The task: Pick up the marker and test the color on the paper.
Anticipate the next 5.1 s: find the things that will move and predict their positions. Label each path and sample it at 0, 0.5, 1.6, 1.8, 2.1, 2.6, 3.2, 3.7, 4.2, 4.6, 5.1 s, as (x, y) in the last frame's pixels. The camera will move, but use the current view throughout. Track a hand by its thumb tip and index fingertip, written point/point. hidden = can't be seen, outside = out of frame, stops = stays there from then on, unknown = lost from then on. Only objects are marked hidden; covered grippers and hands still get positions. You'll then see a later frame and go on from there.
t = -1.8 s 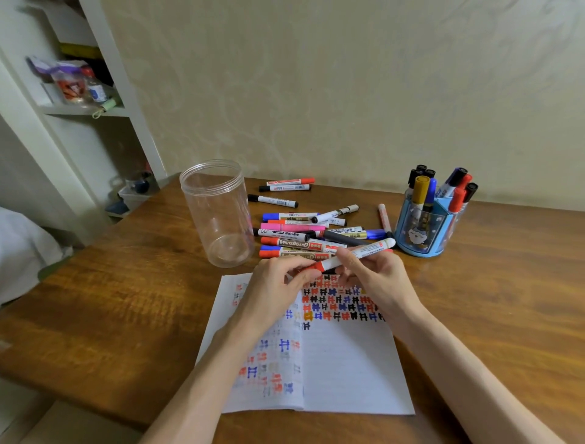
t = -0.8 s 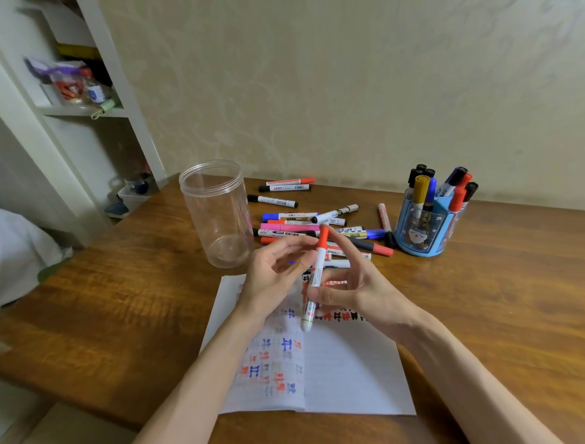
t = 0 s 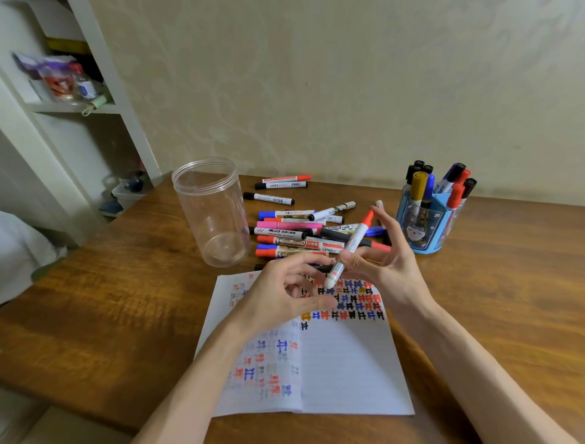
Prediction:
white retractable marker with red top: (350, 249) (349, 252) (369, 255) (368, 277) (365, 269) (343, 275) (341, 282) stops
left hand: (336, 302)/(331, 260) (335, 299)/(332, 261) (310, 351)/(315, 285) (301, 367)/(312, 284) (299, 365)/(310, 287) (302, 335)/(303, 284) (307, 330)/(305, 290) stops
right hand: (336, 257)/(372, 202) (344, 252)/(366, 219) (341, 252)/(342, 258) (340, 278)/(337, 282) (337, 272)/(335, 276) (313, 286)/(316, 288) (312, 294)/(313, 292) (313, 296)/(314, 296) (317, 292)/(319, 291) (313, 296)/(313, 298) (314, 294)/(318, 291)

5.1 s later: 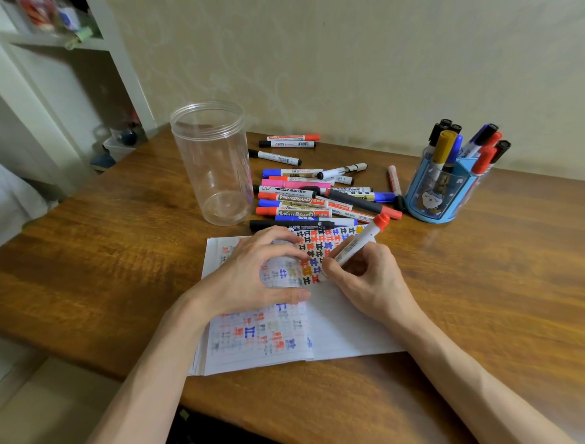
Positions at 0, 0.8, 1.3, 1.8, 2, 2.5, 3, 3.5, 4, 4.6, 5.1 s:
white retractable marker with red top: (356, 245) (351, 243) (366, 239) (344, 242) (327, 222) (206, 57) (207, 114) (217, 134) (214, 146) (218, 147) (220, 174)
left hand: (311, 295)/(311, 256) (310, 276)/(310, 245) (341, 231)/(348, 211) (350, 220)/(355, 216) (337, 209)/(340, 205) (207, 42)/outside (214, 100)/(170, 34) (223, 120)/(215, 101) (233, 133)/(222, 116) (215, 117)/(218, 117) (229, 134)/(225, 134)
right hand: (323, 258)/(326, 255) (334, 245)/(368, 197) (349, 241)/(376, 194) (324, 262)/(362, 179) (323, 252)/(360, 175) (298, 203)/(308, 159) (300, 194)/(305, 158) (310, 202)/(307, 174) (321, 202)/(313, 192) (319, 201)/(312, 191) (312, 210)/(310, 197)

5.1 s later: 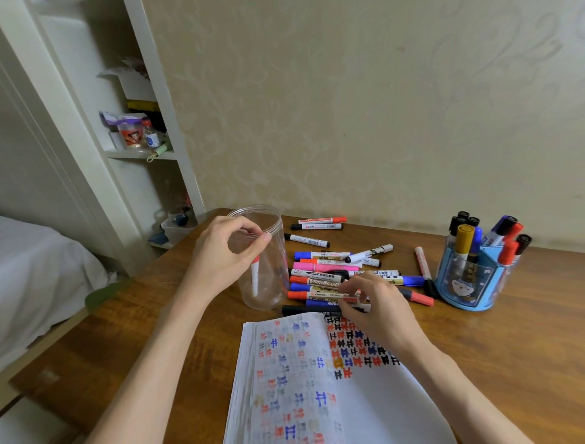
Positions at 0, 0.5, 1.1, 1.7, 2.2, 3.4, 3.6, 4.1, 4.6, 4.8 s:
red and gold whiteboard marker: (322, 296) (324, 295) (355, 303) (417, 340) (405, 347) (384, 357) (387, 358) stops
left hand: (266, 236)/(263, 234) (267, 242)/(261, 228) (339, 307)/(335, 275) (367, 331)/(375, 334) (343, 335)/(346, 323) (333, 348)/(334, 325) stops
right hand: (340, 297)/(338, 284) (344, 293)/(345, 284) (388, 271)/(380, 283) (379, 316)/(371, 324) (379, 328)/(380, 342) (365, 346)/(364, 346) (366, 345)/(366, 349) stops

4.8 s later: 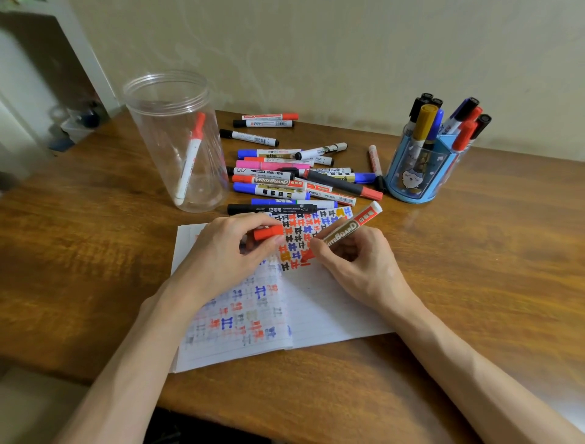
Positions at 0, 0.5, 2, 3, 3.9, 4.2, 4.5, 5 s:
red and gold whiteboard marker: (343, 232) (347, 230) (324, 231) (285, 216) (168, 99) (181, 164) stops
left hand: (283, 240)/(285, 220) (283, 243)/(285, 221) (285, 238)/(294, 221) (271, 200)/(272, 190) (148, 47)/(129, 3) (160, 75)/(159, 57) (157, 74)/(165, 61) (288, 197)/(291, 181)
right hand: (314, 240)/(315, 244) (318, 238)/(318, 242) (322, 228)/(310, 226) (315, 242)/(315, 228) (317, 238)/(317, 203) (319, 234)/(319, 201) (315, 228)/(316, 198) (316, 215)/(316, 190)

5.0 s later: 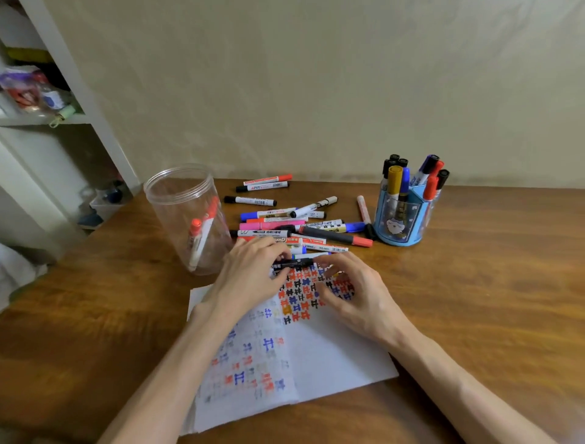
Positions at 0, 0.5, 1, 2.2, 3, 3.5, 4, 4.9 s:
black marker: (291, 264) (327, 281) (349, 275) (342, 299) (327, 309) (331, 309) (331, 308) (336, 303)
left hand: (293, 266)/(294, 251) (316, 283)/(316, 270) (308, 282)/(310, 262) (298, 297)/(297, 286) (296, 299)/(296, 286) (298, 298)/(297, 287) (297, 298)/(296, 286) (287, 292)/(293, 273)
right hand: (317, 283)/(315, 259) (327, 284)/(328, 260) (350, 259)/(343, 262) (326, 300)/(327, 303) (320, 302)/(324, 304) (321, 303)/(325, 302) (321, 302)/(325, 307) (327, 297)/(330, 301)

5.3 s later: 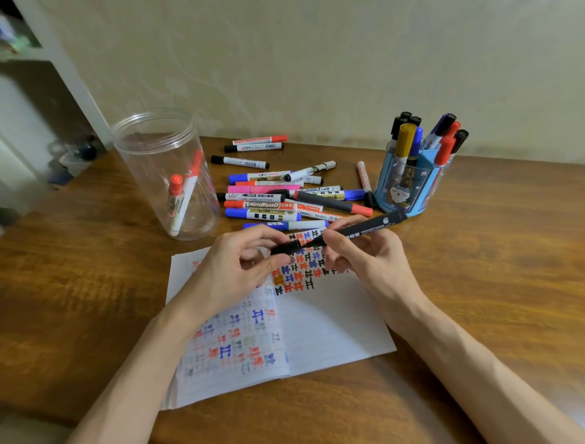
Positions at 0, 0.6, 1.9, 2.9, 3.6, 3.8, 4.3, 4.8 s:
black marker: (355, 230) (333, 237) (268, 205) (145, 125) (155, 181) stops
white marker with blue cap: (286, 225) (286, 225) (286, 225) (286, 225) (286, 225) (270, 217) (300, 212) (335, 215)
left hand: (285, 260)/(289, 241) (286, 247)/(295, 227) (258, 173)/(252, 148) (119, 71)/(99, 37) (233, 196)/(233, 179) (251, 216)/(249, 201) (262, 216)/(265, 210) (305, 233)/(308, 217)
right hand: (327, 230)/(326, 236) (325, 238)/(317, 234) (307, 260)/(305, 234) (276, 250)/(265, 228) (287, 234)/(280, 219) (295, 234)/(288, 218) (299, 241)/(297, 229) (322, 207)/(320, 229)

